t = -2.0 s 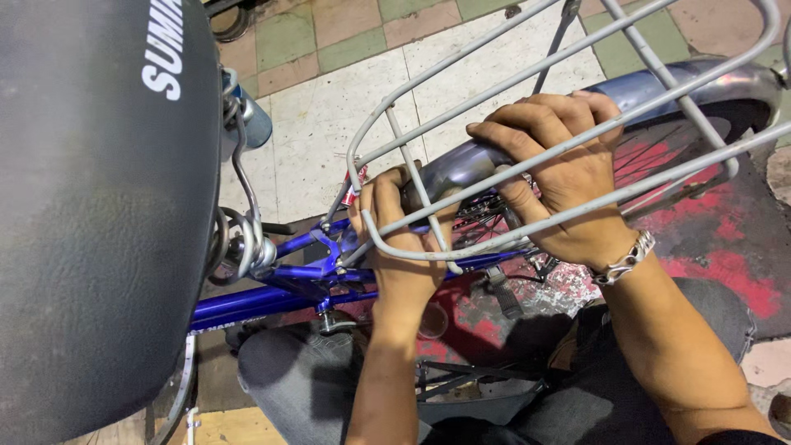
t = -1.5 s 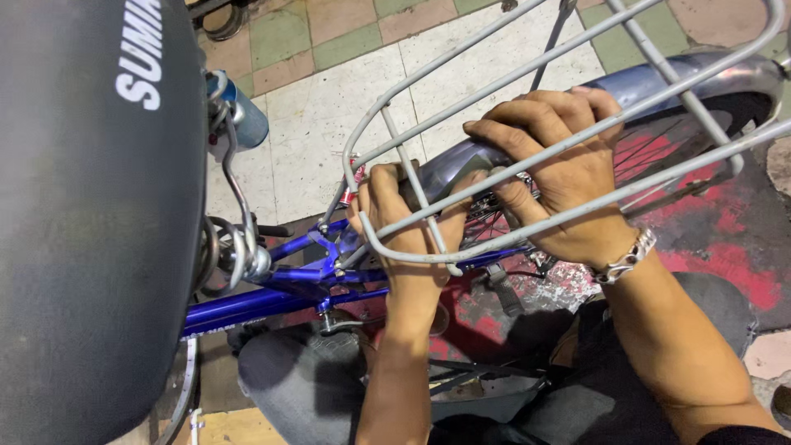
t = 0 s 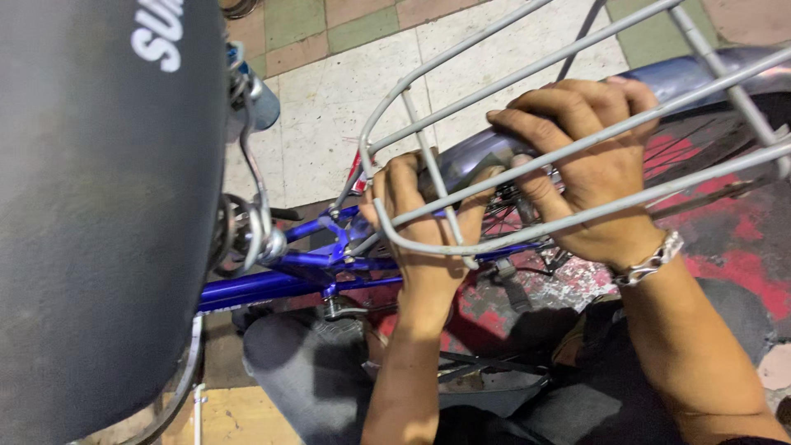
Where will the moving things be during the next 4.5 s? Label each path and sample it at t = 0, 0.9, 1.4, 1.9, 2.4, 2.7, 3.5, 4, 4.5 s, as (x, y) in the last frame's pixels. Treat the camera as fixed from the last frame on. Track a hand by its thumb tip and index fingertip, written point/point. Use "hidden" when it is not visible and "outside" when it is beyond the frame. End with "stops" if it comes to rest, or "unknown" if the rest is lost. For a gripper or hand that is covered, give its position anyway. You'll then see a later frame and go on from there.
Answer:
small dark scouring pad: hidden hidden hidden hidden hidden (418, 313) hidden hidden (429, 296)
left hand: (488, 187)/(430, 163) (475, 198)/(422, 164) (491, 194)/(433, 175) (484, 195)/(431, 179) (424, 236)/(415, 225) (419, 316)/(413, 303) (440, 308)/(441, 304) (435, 321)/(438, 315) (392, 319)/(381, 311)
right hand: (508, 163)/(497, 116) (505, 170)/(492, 118) (499, 182)/(490, 128) (501, 178)/(493, 127) (517, 266)/(522, 223) (458, 321)/(455, 290) (461, 346)/(449, 313) (455, 343)/(450, 320) (427, 304)/(439, 282)

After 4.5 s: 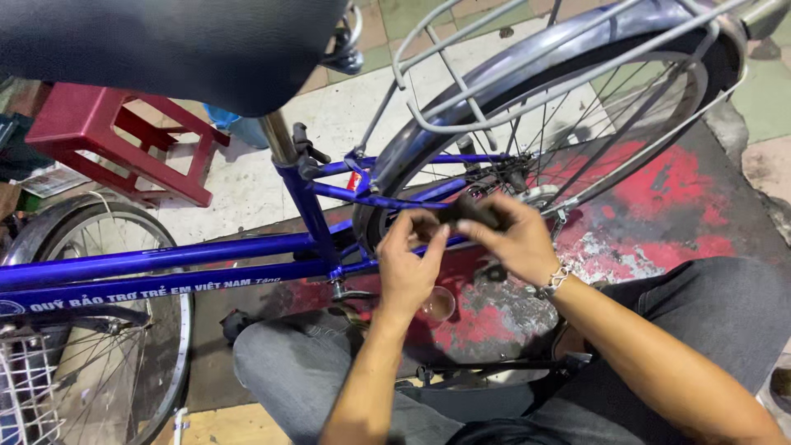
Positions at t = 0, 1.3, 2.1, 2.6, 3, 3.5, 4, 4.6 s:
small dark scouring pad: (470, 213) (479, 137) (450, 158) (462, 141) (479, 129) (481, 128) (457, 149) (454, 141)
left hand: (441, 225)/(432, 219) (410, 138)/(410, 132) (407, 135)/(408, 131) stops
right hand: (464, 227)/(472, 210) (455, 128)/(458, 124) (435, 140)/(449, 137) (445, 132)/(453, 131) (455, 122)/(467, 123) (459, 123)/(466, 129) (441, 137)/(460, 137) (438, 133)/(457, 138)

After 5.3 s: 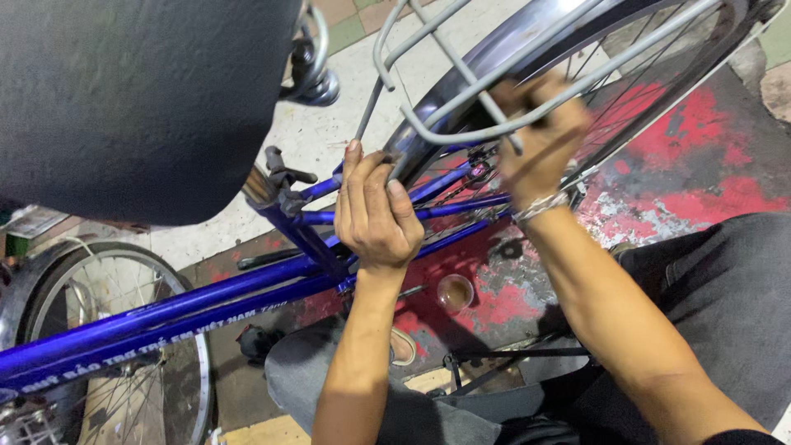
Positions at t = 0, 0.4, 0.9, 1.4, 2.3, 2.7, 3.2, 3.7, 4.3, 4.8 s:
small dark scouring pad: (507, 96) (513, 93) (517, 94) (491, 132) (560, 120) (530, 135) (577, 106) (537, 130) (578, 101) (567, 100)
left hand: (391, 176)/(389, 162) (393, 178)/(388, 162) (396, 175)/(390, 160) (432, 171)/(394, 149) (444, 174)/(423, 128) (441, 178)/(421, 129) (443, 174)/(419, 129) (442, 174)/(418, 128) stops
right hand: (499, 98)/(509, 114) (502, 90)/(520, 109) (517, 76)/(542, 101) (510, 113)/(521, 121) (552, 104)/(551, 111) (532, 129)/(527, 128) (573, 95)/(568, 103) (543, 113)/(538, 119) (561, 92)/(558, 107) (587, 75)/(576, 102)

